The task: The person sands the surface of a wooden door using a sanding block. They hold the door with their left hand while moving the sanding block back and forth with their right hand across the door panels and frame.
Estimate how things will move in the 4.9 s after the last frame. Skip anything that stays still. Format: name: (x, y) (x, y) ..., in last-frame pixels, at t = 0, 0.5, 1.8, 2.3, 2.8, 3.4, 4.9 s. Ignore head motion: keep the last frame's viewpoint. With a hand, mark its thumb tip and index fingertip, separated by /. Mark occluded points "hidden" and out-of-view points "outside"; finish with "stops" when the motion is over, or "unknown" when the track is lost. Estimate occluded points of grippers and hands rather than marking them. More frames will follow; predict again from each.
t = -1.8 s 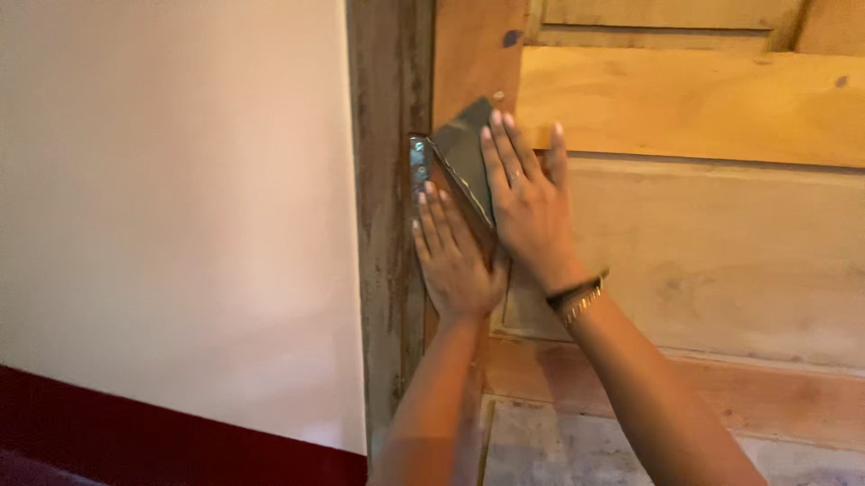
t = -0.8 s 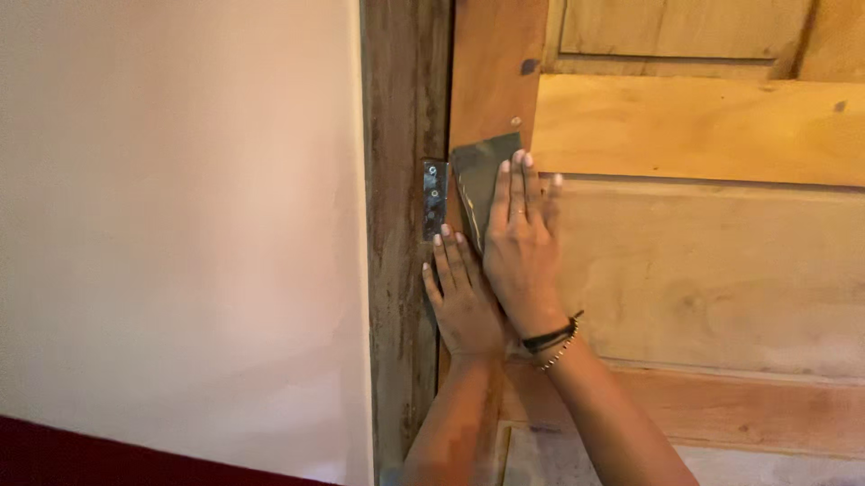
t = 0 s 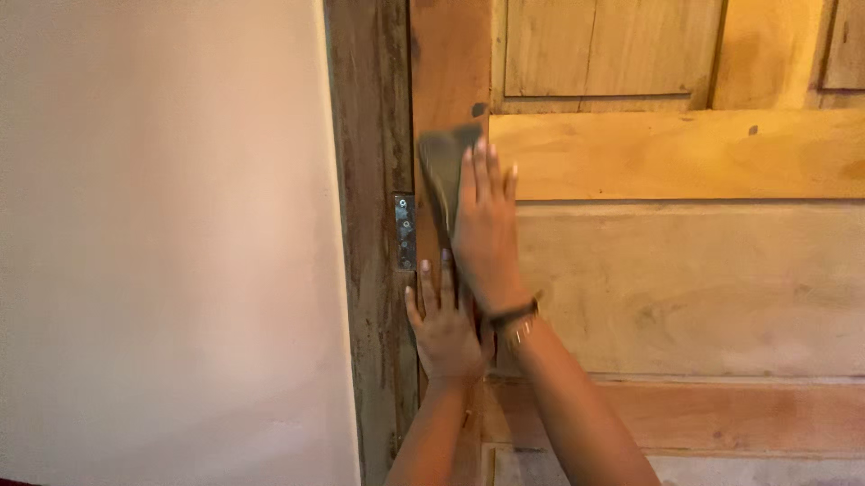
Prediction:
folded dark gray sandpaper: (453, 175) (433, 183) (407, 124) (622, 124) (598, 148) (593, 145) (526, 91)
left hand: (489, 308)/(460, 267) (484, 305)/(459, 266) (484, 311)/(462, 270) (483, 308)/(458, 268) (482, 307)/(456, 265) (481, 305)/(455, 263) (473, 186)/(451, 146)
right hand: (479, 200)/(471, 151) (451, 204)/(452, 158) (435, 155)/(428, 107) (632, 156)/(628, 108) (610, 166)/(617, 124) (612, 165)/(612, 122) (518, 116)/(550, 72)

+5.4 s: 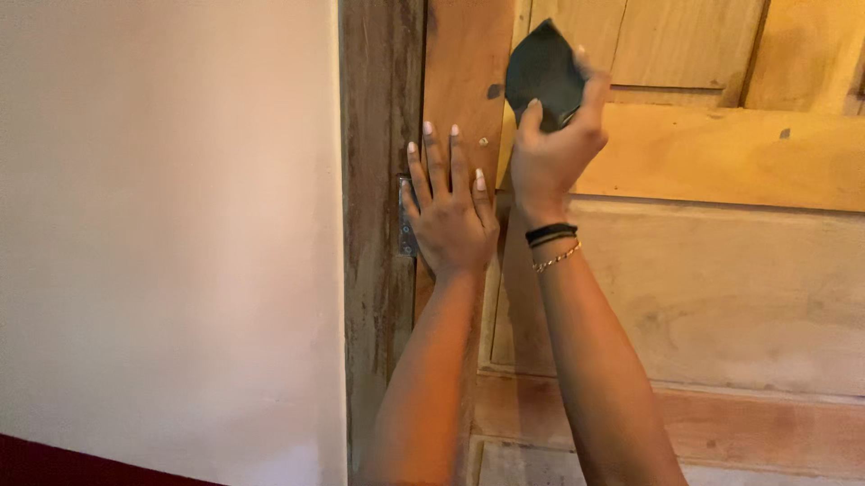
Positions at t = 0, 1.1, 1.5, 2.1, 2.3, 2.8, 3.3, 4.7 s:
folded dark gray sandpaper: (545, 74) (547, 85) (557, 80) (580, 78) (555, 85) (539, 85) (541, 87) (682, 200)
left hand: (476, 173)/(452, 129) (472, 171)/(452, 127) (470, 171)/(450, 127) (469, 171)/(449, 127) (467, 171)/(447, 127) (467, 171)/(446, 128) (463, 171)/(443, 128) (475, 186)/(454, 147)
right hand: (538, 105)/(579, 57) (542, 105)/(580, 89) (550, 97)/(593, 84) (563, 92)/(597, 85) (551, 100)/(585, 90) (537, 98)/(568, 85) (536, 97)/(568, 90) (681, 218)/(699, 185)

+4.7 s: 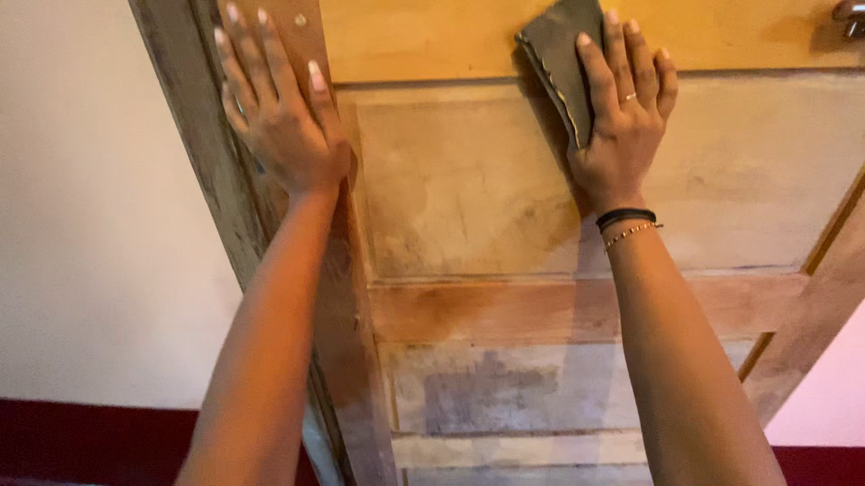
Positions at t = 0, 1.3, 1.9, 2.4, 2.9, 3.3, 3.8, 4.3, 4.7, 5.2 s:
folded dark gray sandpaper: (565, 61) (567, 62) (566, 58) (566, 60) (563, 61) (562, 60) (561, 56) (567, 119) (454, 298) (467, 284)
left hand: (313, 69)/(269, 13) (369, 114)/(358, 58) (353, 110)/(348, 57) (351, 114)/(347, 59) (344, 111)/(341, 58) (342, 111)/(338, 58) (369, 134)/(338, 74) (385, 146)/(346, 81) (386, 149)/(351, 87) (387, 153)/(353, 93)
right hand: (564, 85)/(584, 37) (549, 109)/(588, 40) (549, 105)/(587, 36) (551, 105)/(589, 38) (546, 106)/(585, 40) (546, 107)/(583, 41) (550, 112)/(582, 45) (586, 154)/(564, 112) (500, 314)/(464, 288) (517, 291)/(488, 272)

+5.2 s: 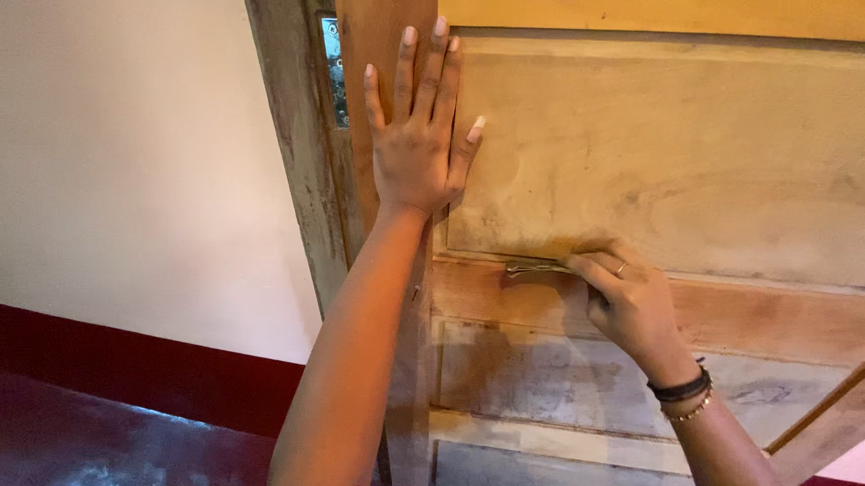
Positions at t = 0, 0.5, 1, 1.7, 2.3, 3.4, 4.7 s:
folded dark gray sandpaper: (541, 266) (507, 276) (543, 275) (520, 269) (499, 270) (451, 273) (465, 280)
left hand: (479, 115)/(452, 42) (445, 128)/(415, 70) (440, 181)/(416, 130) (426, 214)/(424, 170) (419, 216)/(421, 173) (408, 228)/(416, 182) (409, 231)/(413, 189)
right hand: (596, 280)/(567, 256) (535, 283)/(511, 255) (561, 287)/(534, 262) (535, 278)/(522, 248) (521, 286)/(508, 251) (483, 285)/(474, 251) (485, 292)/(481, 258)

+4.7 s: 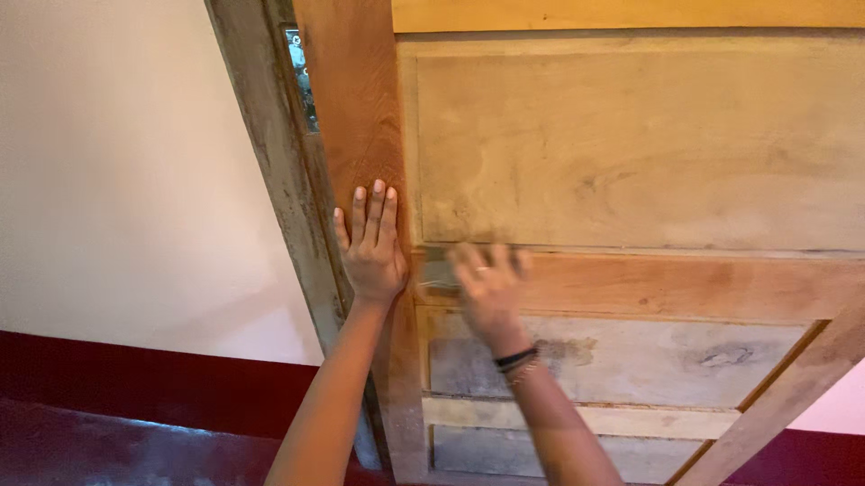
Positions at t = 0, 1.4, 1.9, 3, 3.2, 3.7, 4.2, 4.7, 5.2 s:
folded dark gray sandpaper: (443, 271) (614, 267) (639, 268) (782, 260) (707, 270) (780, 264) (770, 264) (787, 262) (677, 266)
left hand: (387, 230)/(387, 190) (391, 229)/(388, 190) (634, 195)/(649, 136) (635, 182)/(656, 131) (633, 184)/(655, 134) (636, 183)/(657, 130) (632, 183)/(653, 131) stops
right hand: (463, 281)/(456, 249) (629, 275)/(620, 249) (658, 276)/(648, 251) (779, 267)/(770, 243) (737, 280)/(725, 247) (799, 272)/(785, 246) (771, 280)/(765, 245) (793, 273)/(777, 244) (700, 274)/(687, 242)

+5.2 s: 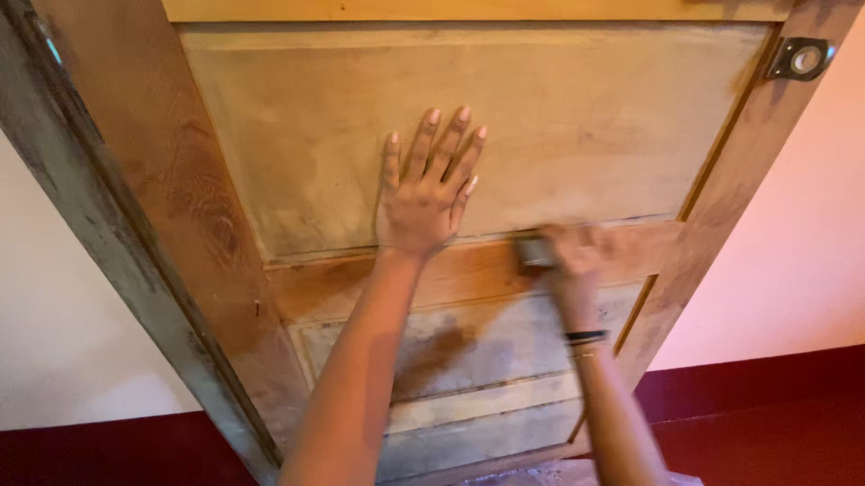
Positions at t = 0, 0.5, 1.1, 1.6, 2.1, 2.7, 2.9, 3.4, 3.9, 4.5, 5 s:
folded dark gray sandpaper: (537, 252) (469, 260) (603, 244) (524, 257) (635, 280) (612, 236) (633, 231) (675, 229) (666, 232) (600, 257) (622, 248)
right hand: (556, 257)/(541, 229) (494, 259)/(482, 238) (624, 253)/(609, 229) (554, 262)/(538, 233) (619, 288)/(656, 262) (593, 251)/(635, 230) (614, 250)/(656, 229) (652, 241)/(693, 226) (641, 246)/(684, 228) (602, 274)/(642, 244) (615, 259)/(649, 244)

